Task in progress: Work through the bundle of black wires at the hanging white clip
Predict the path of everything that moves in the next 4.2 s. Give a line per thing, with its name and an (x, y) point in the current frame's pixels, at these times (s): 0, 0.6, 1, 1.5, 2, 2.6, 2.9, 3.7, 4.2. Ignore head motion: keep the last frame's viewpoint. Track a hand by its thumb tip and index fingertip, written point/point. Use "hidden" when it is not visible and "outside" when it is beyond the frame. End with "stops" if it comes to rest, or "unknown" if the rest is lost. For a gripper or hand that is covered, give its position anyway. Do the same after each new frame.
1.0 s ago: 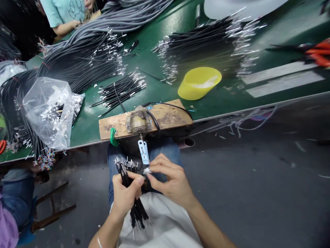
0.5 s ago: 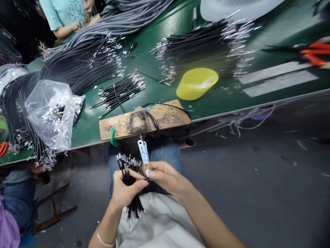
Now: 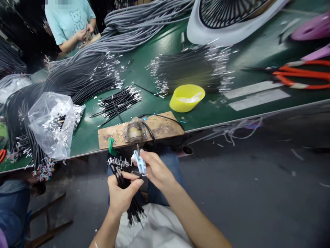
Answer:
bundle of short black wires: (129, 191) (129, 198) (131, 201) (134, 204) (135, 203) (130, 193) (128, 192) (130, 197) (132, 200)
left hand: (140, 179)/(139, 180) (142, 185)/(146, 184) (142, 187)/(142, 192) (139, 185)/(144, 196) (144, 185)/(147, 196) (147, 187)/(149, 189) (142, 184)/(143, 184) (141, 184)/(145, 180) (143, 188)/(144, 194)
right hand: (140, 151)/(133, 160) (152, 171)/(154, 178) (140, 179)/(144, 190) (145, 178)/(139, 181) (149, 181)/(146, 187) (146, 173)/(149, 179) (145, 151)/(134, 158) (150, 174)/(152, 178) (145, 178)/(147, 188)

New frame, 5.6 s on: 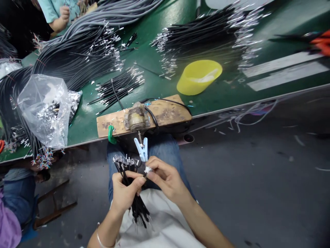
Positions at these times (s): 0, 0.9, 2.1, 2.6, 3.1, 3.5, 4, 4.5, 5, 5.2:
bundle of short black wires: (133, 189) (128, 174) (133, 191) (131, 189) (128, 179) (125, 177) (127, 174) (127, 182) (123, 184) (127, 188)
left hand: (143, 176)/(146, 180) (142, 165)/(142, 166) (140, 174)/(143, 177) (142, 175)/(143, 181) (146, 173)/(145, 175) (140, 171)/(141, 172) (143, 166)/(144, 168) (134, 168)/(135, 173) (128, 164)/(130, 166) (136, 171)/(139, 176)
right hand: (147, 170)/(146, 175) (144, 138)/(132, 145) (143, 167)/(140, 174) (141, 167)/(143, 174) (146, 168)/(143, 171) (142, 138)/(134, 144) (149, 135)/(133, 144) (141, 215)/(138, 207) (141, 193)/(150, 210) (139, 191)/(148, 210)

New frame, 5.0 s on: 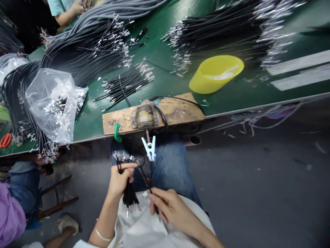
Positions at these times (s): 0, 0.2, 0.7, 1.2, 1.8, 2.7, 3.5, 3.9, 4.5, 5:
bundle of short black wires: (127, 183) (132, 187) (136, 189) (136, 184) (137, 180) (135, 175) (138, 190) (139, 188) (140, 191) (133, 179)
left hand: (133, 162)/(134, 164) (140, 170)/(143, 175) (147, 175)/(147, 178) (148, 172)/(150, 180) (153, 173)/(151, 174) (150, 168)/(150, 169) (146, 171)/(146, 175) (146, 171)/(148, 180) (152, 175)/(153, 179) (150, 175)/(150, 175)
right hand: (146, 192)/(155, 210) (143, 190)/(152, 210) (146, 167)/(151, 179) (150, 166)/(146, 170) (151, 165)/(149, 170) (159, 137)/(142, 143) (151, 163)/(151, 171) (154, 163)/(149, 166) (154, 168)/(154, 175) (154, 143)/(153, 152)

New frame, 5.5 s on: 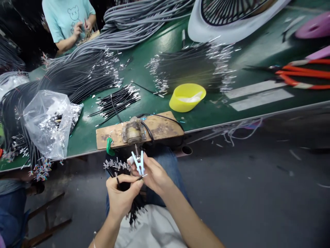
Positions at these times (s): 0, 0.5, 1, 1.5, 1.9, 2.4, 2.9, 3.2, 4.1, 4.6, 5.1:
bundle of short black wires: (127, 191) (128, 202) (126, 197) (125, 190) (125, 196) (129, 203) (132, 208) (136, 208) (125, 193) (127, 197) (128, 194)
left hand: (140, 180)/(141, 180) (139, 186)/(140, 193) (139, 188)/(139, 187) (138, 179)/(140, 179) (138, 185)/(140, 181) (141, 191)/(144, 194) (141, 189)/(147, 198) (145, 191)/(147, 197) (138, 186)/(139, 189) (136, 184)/(137, 192) (139, 185)/(140, 188)
right hand: (142, 152)/(130, 160) (148, 177)/(145, 179) (142, 162)/(139, 168) (139, 152)/(130, 160) (151, 164)/(146, 168) (140, 183)/(142, 193) (145, 180)/(140, 183) (144, 180)/(147, 187) (143, 165)/(137, 171) (140, 182)/(138, 185) (140, 182)/(141, 188)

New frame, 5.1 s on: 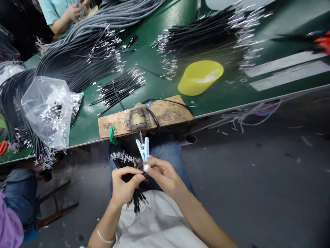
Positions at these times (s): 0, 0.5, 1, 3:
bundle of short black wires: (131, 181) (128, 174) (130, 175) (203, 31)
pale blue-white plastic clip: (144, 149) (143, 150) (143, 150) (119, 168)
left hand: (143, 173)/(144, 175) (141, 168)/(142, 168) (143, 167)/(145, 168) unknown
right hand: (144, 169)/(145, 174) (144, 139)/(136, 147) (153, 139)/(138, 146) (195, 66)/(195, 39)

